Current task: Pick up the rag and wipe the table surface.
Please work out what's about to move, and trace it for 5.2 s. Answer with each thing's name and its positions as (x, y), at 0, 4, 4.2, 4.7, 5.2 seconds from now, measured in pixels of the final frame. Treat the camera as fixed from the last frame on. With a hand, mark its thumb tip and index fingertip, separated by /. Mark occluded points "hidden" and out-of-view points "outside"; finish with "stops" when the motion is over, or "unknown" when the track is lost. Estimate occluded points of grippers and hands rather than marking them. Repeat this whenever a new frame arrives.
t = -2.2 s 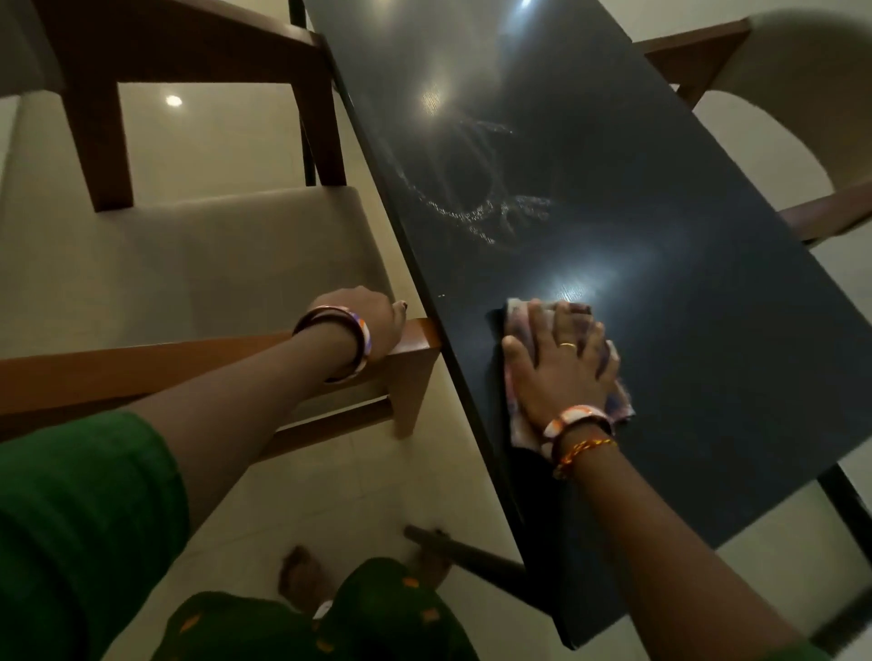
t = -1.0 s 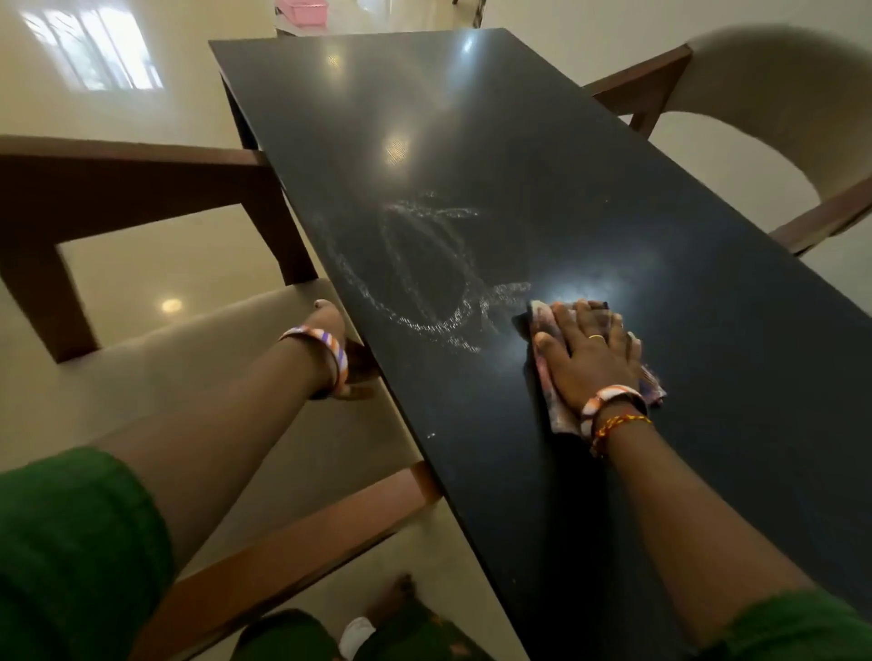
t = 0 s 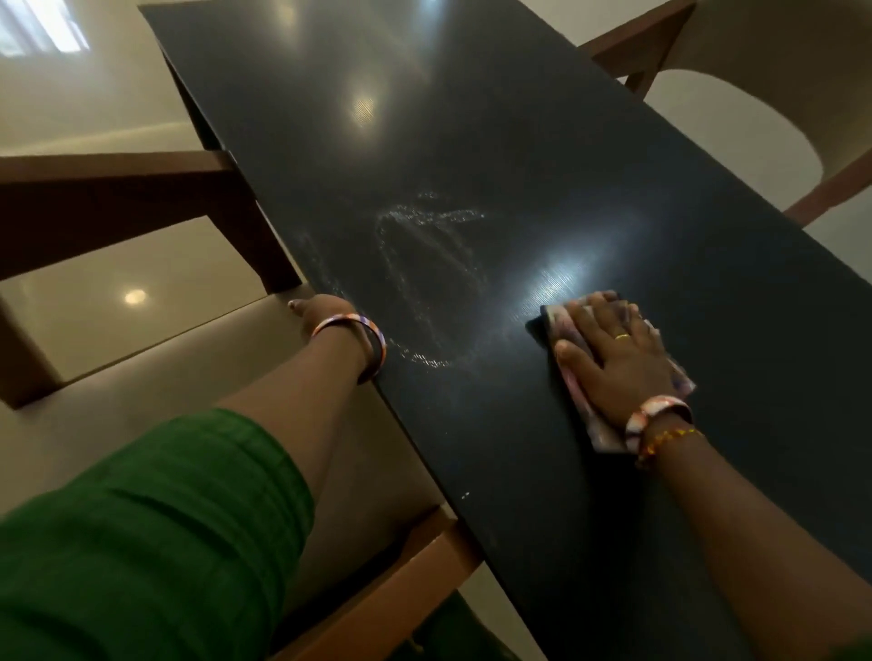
folded patterned rag: (613, 372) (488, 334) (521, 244) (513, 226) (503, 221)
left hand: (336, 351)/(331, 319) (332, 313)/(285, 321) (285, 294)/(318, 322) (289, 296)/(337, 327) (290, 291)/(342, 322)
right hand: (559, 339)/(572, 294) (444, 308)/(446, 262) (480, 214)/(488, 187) (463, 204)/(468, 177) (459, 198)/(468, 173)

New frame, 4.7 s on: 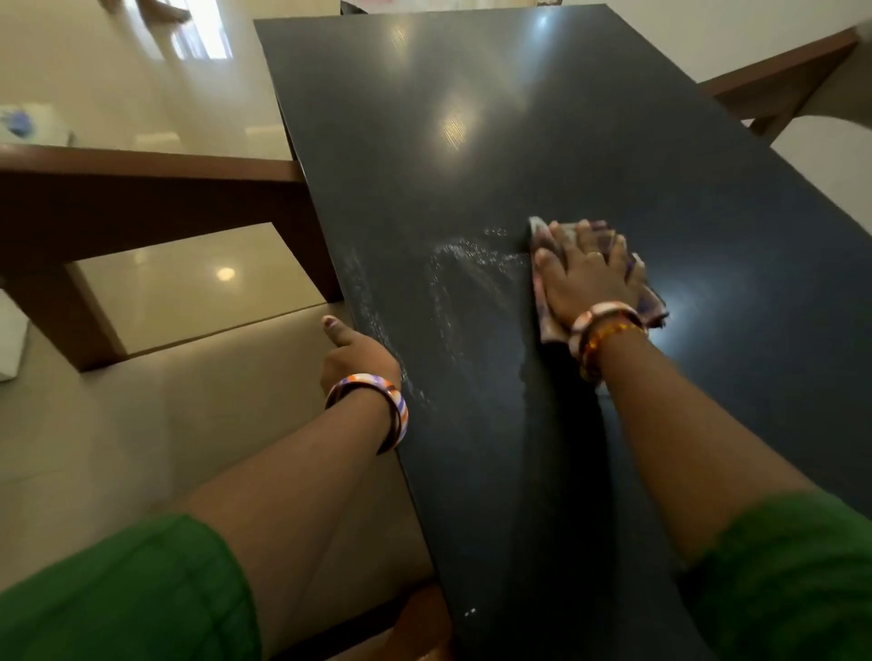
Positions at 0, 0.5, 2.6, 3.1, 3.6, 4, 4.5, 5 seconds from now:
folded patterned rag: (590, 279) (579, 272) (379, 266) (378, 269) (405, 393) (360, 231) (490, 563) outside
right hand: (535, 247)/(546, 217) (532, 240)/(546, 212) (325, 284)/(330, 216) (327, 267)/(329, 203) (342, 349)/(354, 276) (320, 235)/(319, 171) (417, 554)/(413, 464) outside

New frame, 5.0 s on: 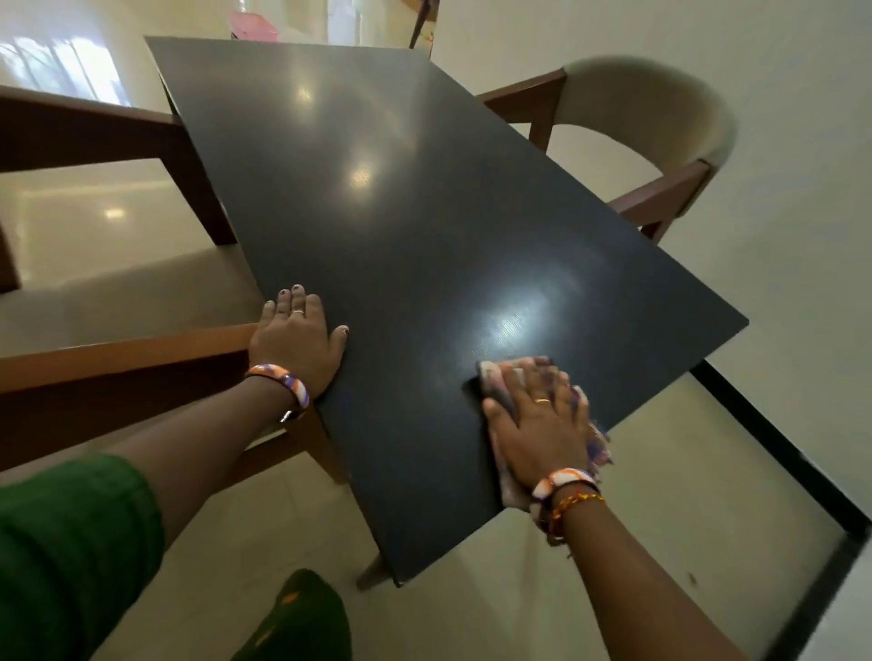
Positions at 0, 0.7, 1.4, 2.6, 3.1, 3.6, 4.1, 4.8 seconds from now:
folded patterned rag: (541, 429) (483, 295) (473, 210) (752, 287) (736, 147) (675, 120) (617, 77) (616, 107)
left hand: (342, 322)/(309, 290) (338, 308)/(303, 282) (449, 256)/(426, 240) (734, 320)/(715, 319) (718, 201)/(701, 194) (682, 131)/(662, 132) (634, 107)/(617, 111) (609, 142)/(598, 154)
right hand: (503, 392)/(517, 355) (439, 289)/(438, 255) (452, 202)/(440, 182) (737, 302)/(721, 295) (727, 163)/(718, 162) (670, 134)/(658, 135) (613, 93)/(607, 93) (616, 123)/(615, 132)

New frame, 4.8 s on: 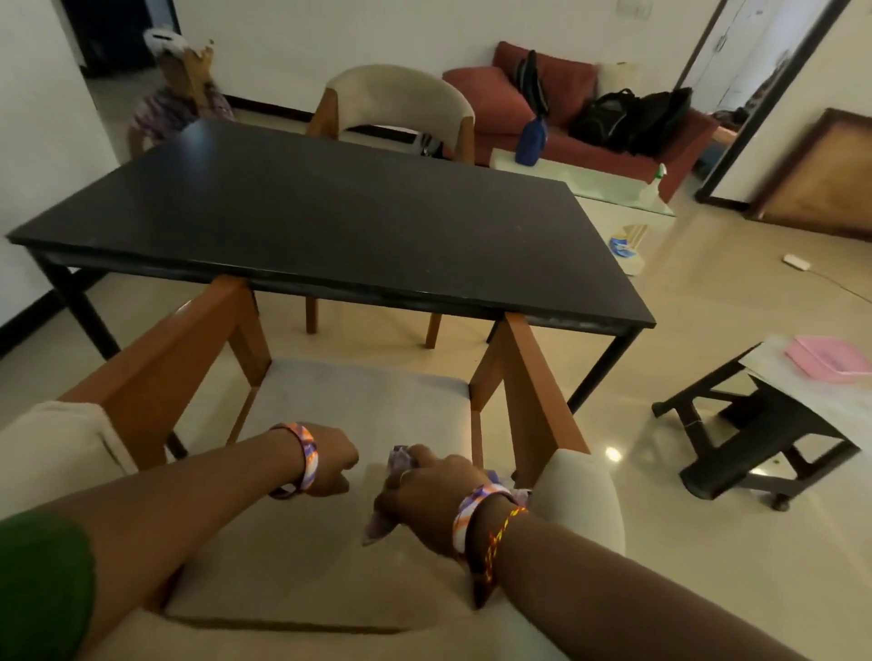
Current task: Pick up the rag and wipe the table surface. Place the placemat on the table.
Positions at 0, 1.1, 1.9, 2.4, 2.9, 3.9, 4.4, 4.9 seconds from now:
folded patterned rag: (409, 493) (826, 398) outside outside (828, 360) (828, 361) (828, 361) hidden
pink plastic basket: (830, 358) (830, 358) (830, 358) (830, 358) (842, 353) (871, 346) outside outside
white placemat with gold floral circles: (824, 391) (824, 391) (824, 391) (824, 391) (844, 396) (813, 421) (791, 438) (810, 419)
left hand: (354, 486)/(353, 464) (792, 408)/(764, 392) outside (814, 345)/(795, 345) (808, 380)/(787, 400) (766, 415)/(745, 420) unknown
right hand: (391, 533)/(365, 505) (841, 407)/(805, 386) outside outside (845, 342)/(844, 353) (852, 378)/(833, 368) (840, 420)/(828, 422) (785, 374)/(761, 364)

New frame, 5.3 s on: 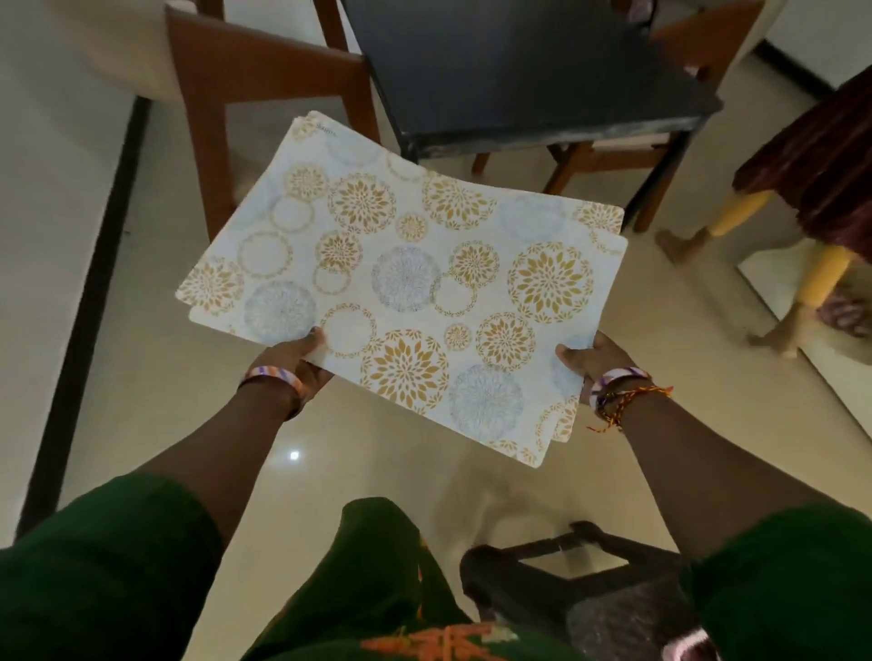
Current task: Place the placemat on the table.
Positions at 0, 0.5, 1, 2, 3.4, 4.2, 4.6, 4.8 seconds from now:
white placemat with gold floral circles: (409, 289) (425, 129) (455, 74) (494, 84) (540, 23) (529, 28) stops
white placemat with gold floral circles: hidden hidden hidden (446, 151) (435, 121) stops
left hand: (321, 328)/(327, 324) (349, 137)/(353, 132) (412, 79)/(405, 85) (447, 64)/(415, 58) (613, 48)/(587, 23) (609, 47)/(583, 24) (610, 46)/(584, 24) (611, 31)/(592, 11)
right hand: (553, 344)/(565, 333) (551, 151)/(565, 161) (554, 85)/(552, 94) (608, 50)/(598, 57) (613, 11)/(609, 10) (611, 19)/(607, 9) (612, 19)/(608, 8) (619, 3)/outside

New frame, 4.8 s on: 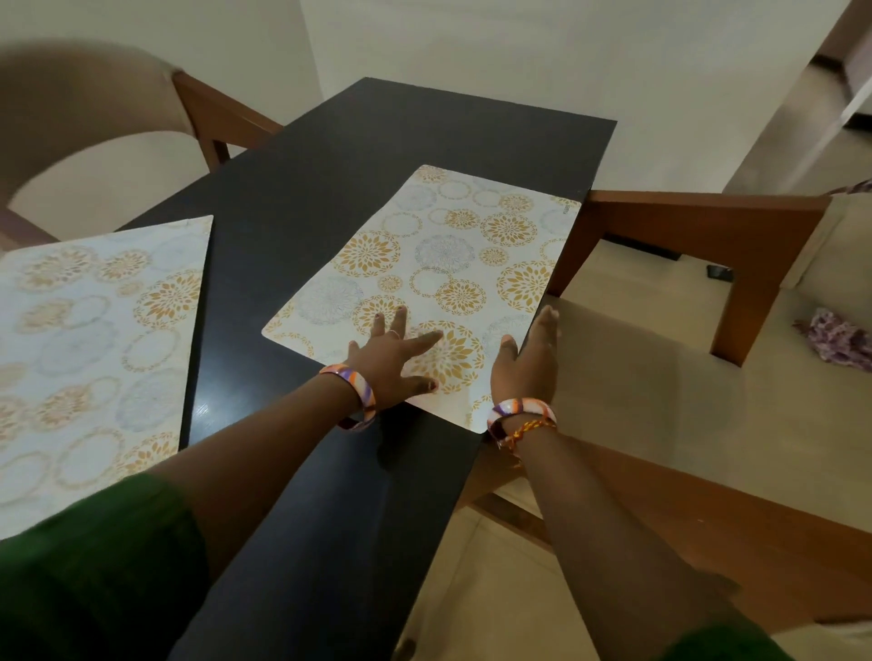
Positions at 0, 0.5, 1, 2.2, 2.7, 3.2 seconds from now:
white placemat with gold floral circles: (429, 284) (470, 285) stops
white placemat with gold floral circles: (89, 368) (89, 368) (164, 334) (259, 243) stops
left hand: (434, 383)/(439, 327) (223, 321)/(243, 301) (108, 276)/(98, 276) (205, 219)/(180, 207) stops
right hand: (506, 337)/(546, 302) (235, 318)/(243, 263) (144, 304)/(178, 266) (219, 243)/(284, 207) (205, 240)/(292, 214) (211, 237)/(300, 216)

